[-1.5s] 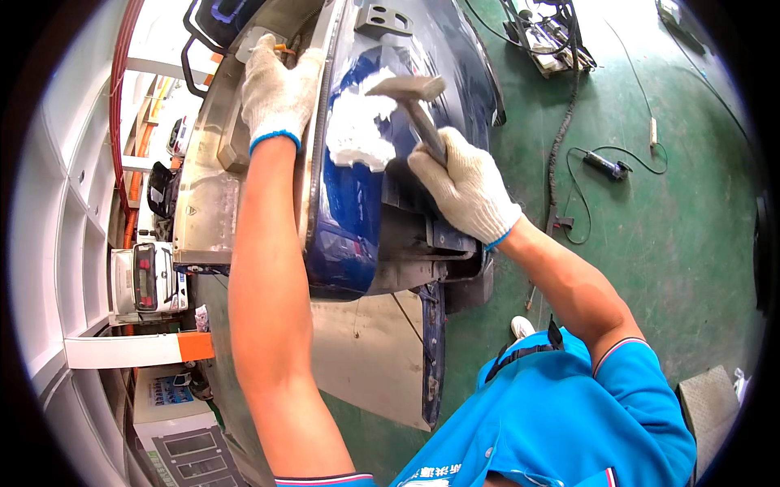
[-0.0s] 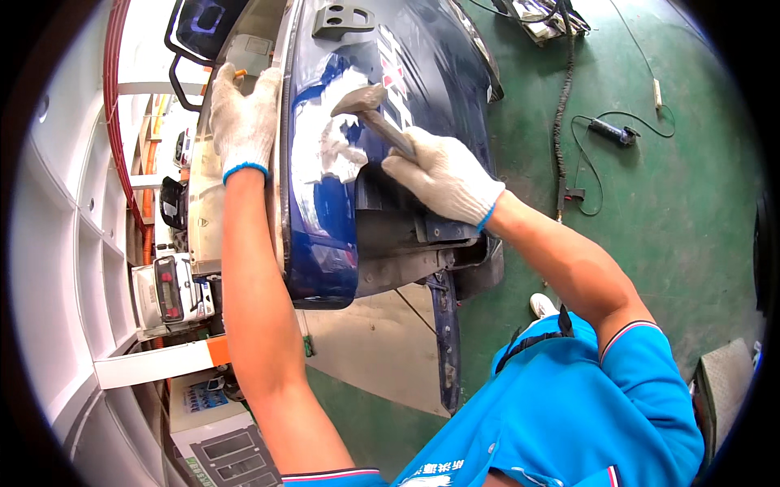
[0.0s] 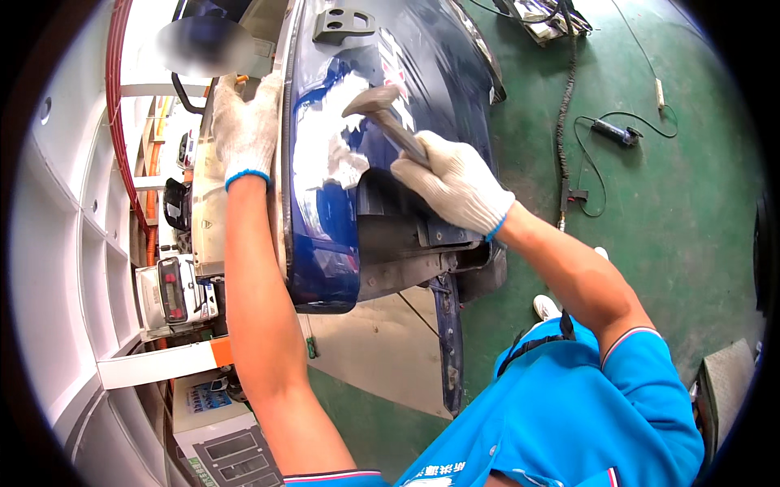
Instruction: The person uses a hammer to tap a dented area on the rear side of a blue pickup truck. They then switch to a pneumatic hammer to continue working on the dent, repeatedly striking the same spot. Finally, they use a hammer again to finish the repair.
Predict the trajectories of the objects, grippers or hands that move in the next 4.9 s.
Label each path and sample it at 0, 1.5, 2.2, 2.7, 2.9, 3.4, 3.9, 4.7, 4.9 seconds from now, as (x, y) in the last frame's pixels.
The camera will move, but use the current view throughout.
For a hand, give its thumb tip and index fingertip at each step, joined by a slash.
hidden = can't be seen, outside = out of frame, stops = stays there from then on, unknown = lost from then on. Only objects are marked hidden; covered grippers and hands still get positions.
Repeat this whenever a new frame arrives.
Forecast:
metal body hammer: (397, 131) (386, 167) (391, 163) (398, 172) (400, 168) (427, 153) (407, 154) (397, 136) (417, 122)
right hand: (397, 167)/(412, 162) (390, 194)/(408, 187) (394, 188)/(412, 187) (395, 198)/(416, 197) (398, 192)/(418, 192) (420, 191)/(431, 179) (399, 189)/(418, 176) (395, 168)/(415, 156) (397, 163)/(419, 153)

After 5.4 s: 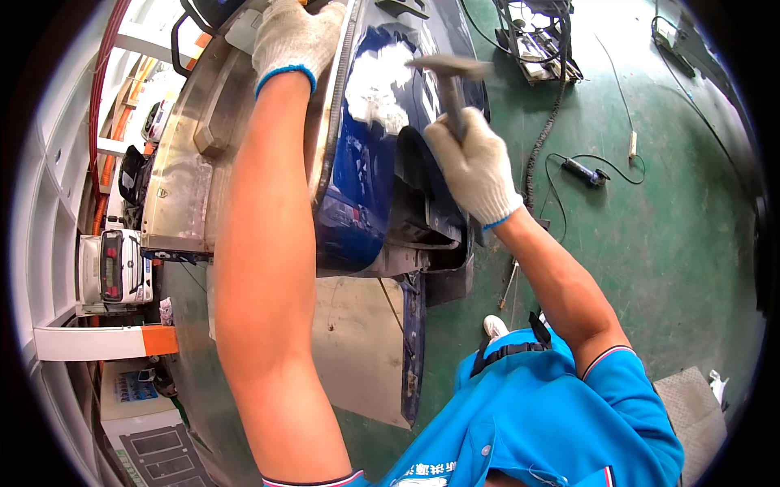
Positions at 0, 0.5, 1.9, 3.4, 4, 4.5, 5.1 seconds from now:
metal body hammer: (452, 100) (430, 101) (435, 124) (421, 120) (432, 113) (418, 108) (425, 112)
cigarette with orange filter: hidden hidden (301, 4) (298, 11) (295, 13) (297, 16) (293, 20)
left hand: (332, 2)/outside (332, 4)/outside (335, 10)/outside (333, 14)/(285, 4) (330, 17)/(278, 10) (332, 20)/(279, 15) (327, 25)/(277, 16)
right hand: (431, 129)/(447, 129) (419, 129)/(437, 128) (421, 154)/(435, 160) (411, 152)/(424, 149) (421, 134)/(432, 135) (411, 124)/(425, 126) (419, 130)/(430, 132)

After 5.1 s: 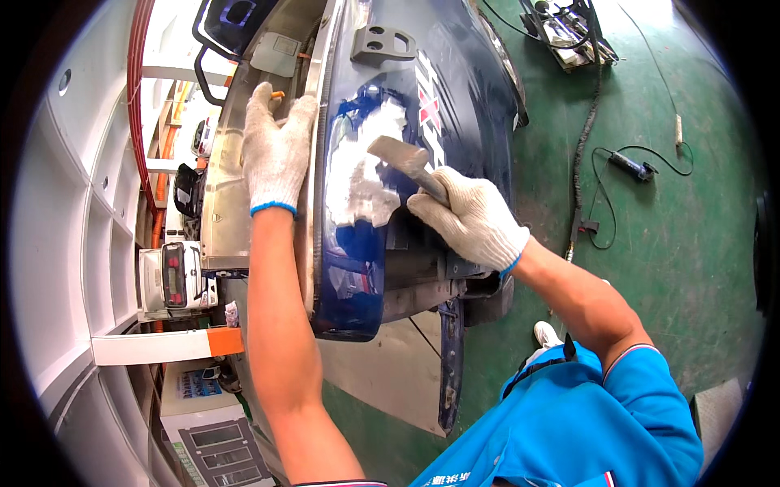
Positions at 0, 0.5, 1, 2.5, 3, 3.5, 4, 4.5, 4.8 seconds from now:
metal body hammer: (423, 178) (568, 211) (661, 293) (653, 348) (643, 380) (637, 376) (628, 361) (632, 336) (645, 338)
cigarette with orange filter: (278, 94) (252, 85) (412, 471) hidden hidden hidden hidden hidden hidden
left hand: (310, 95)/(264, 88) (272, 96)/(241, 80) (448, 361)/(421, 317) (408, 158)/(370, 92) (404, 169)/(368, 103) (398, 208)/(365, 135) (404, 228)/(370, 153) (402, 202)/(367, 143) (402, 263)/(380, 212)
right hand: (416, 203)/(432, 195) (553, 227)/(553, 229) (648, 284)/(646, 295) (650, 328)/(644, 335) (647, 354)/(640, 359) (643, 348)/(637, 355) (623, 343)/(619, 350) (625, 334)/(623, 340) (635, 339)/(635, 344)

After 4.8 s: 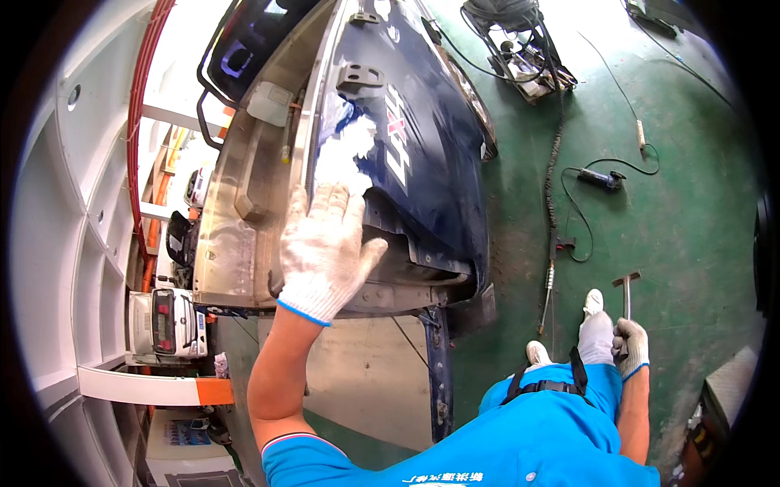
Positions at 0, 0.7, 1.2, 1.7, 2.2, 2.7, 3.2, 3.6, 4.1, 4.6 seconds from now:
metal body hammer: (628, 306) (615, 234) (590, 229) (592, 225) stops
slide-hammer dent puller gun: (551, 274) (551, 274) (551, 298) (564, 284) (620, 180) (579, 119) (579, 113) (569, 112) (567, 109) (550, 89)
left hand: (377, 237)/(358, 193) (537, 278)/(533, 282) (538, 314)/(549, 314) (551, 306)/(552, 303) (566, 163)/(601, 179) (449, 96)/(498, 107) (438, 94)/(478, 105) (448, 89)/(481, 83) (481, 75)/(486, 60) (345, 145)/(374, 146)
right hand: (622, 318)/(623, 324) (626, 245)/(628, 247) (599, 242)/(594, 231) (591, 239)/(591, 234) (659, 134)/(647, 157) (679, 113)/(643, 99) (681, 112)/(647, 93) (670, 95)/(635, 89) (657, 78)/(624, 76) (653, 91)/(625, 72)

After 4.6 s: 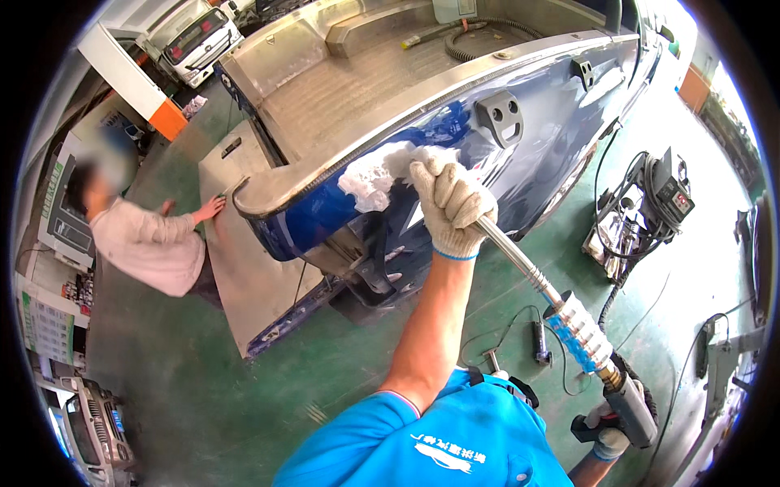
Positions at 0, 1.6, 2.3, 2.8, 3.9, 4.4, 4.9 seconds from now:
left hand: (420, 156)/(434, 187) (557, 259)/(572, 271) (400, 162)/(421, 175) (430, 157)/(431, 168) (567, 274)/(576, 262) stops
right hand: (595, 430)/(614, 391) (611, 424)/(612, 384) (606, 426)/(607, 400) (615, 422)/(608, 401) (612, 430)/(614, 384) stops

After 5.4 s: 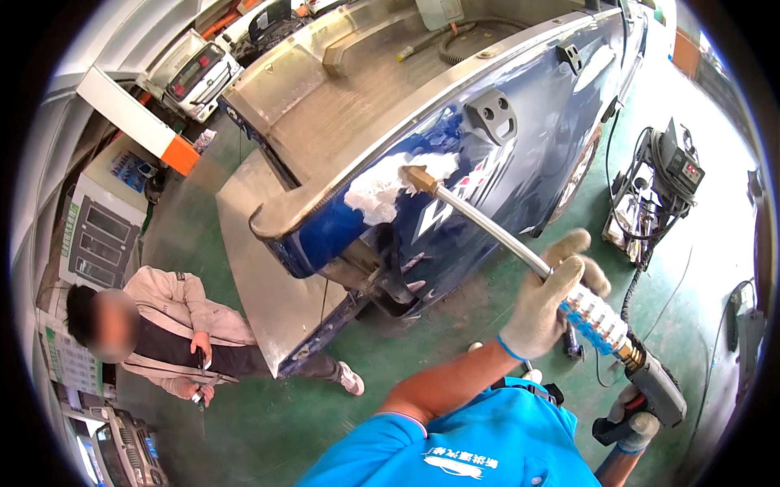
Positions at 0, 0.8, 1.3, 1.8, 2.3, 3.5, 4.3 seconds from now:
slide-hammer dent puller gun: (589, 315) (584, 309) (588, 298) (591, 300) (587, 313) (584, 307) (582, 305)
left hand: (560, 252)/(576, 232) (424, 158)/(444, 179) (424, 149)/(447, 164) (449, 167)/(480, 165) (565, 249)/(589, 240) (432, 154)/(450, 167) (557, 230)/(574, 221)
right hand: (643, 418)/(642, 364) (645, 409)/(632, 371) (643, 403)/(639, 365) (643, 408)/(644, 362) (643, 414)/(643, 366) (627, 411)/(625, 377) (637, 414)/(641, 366)

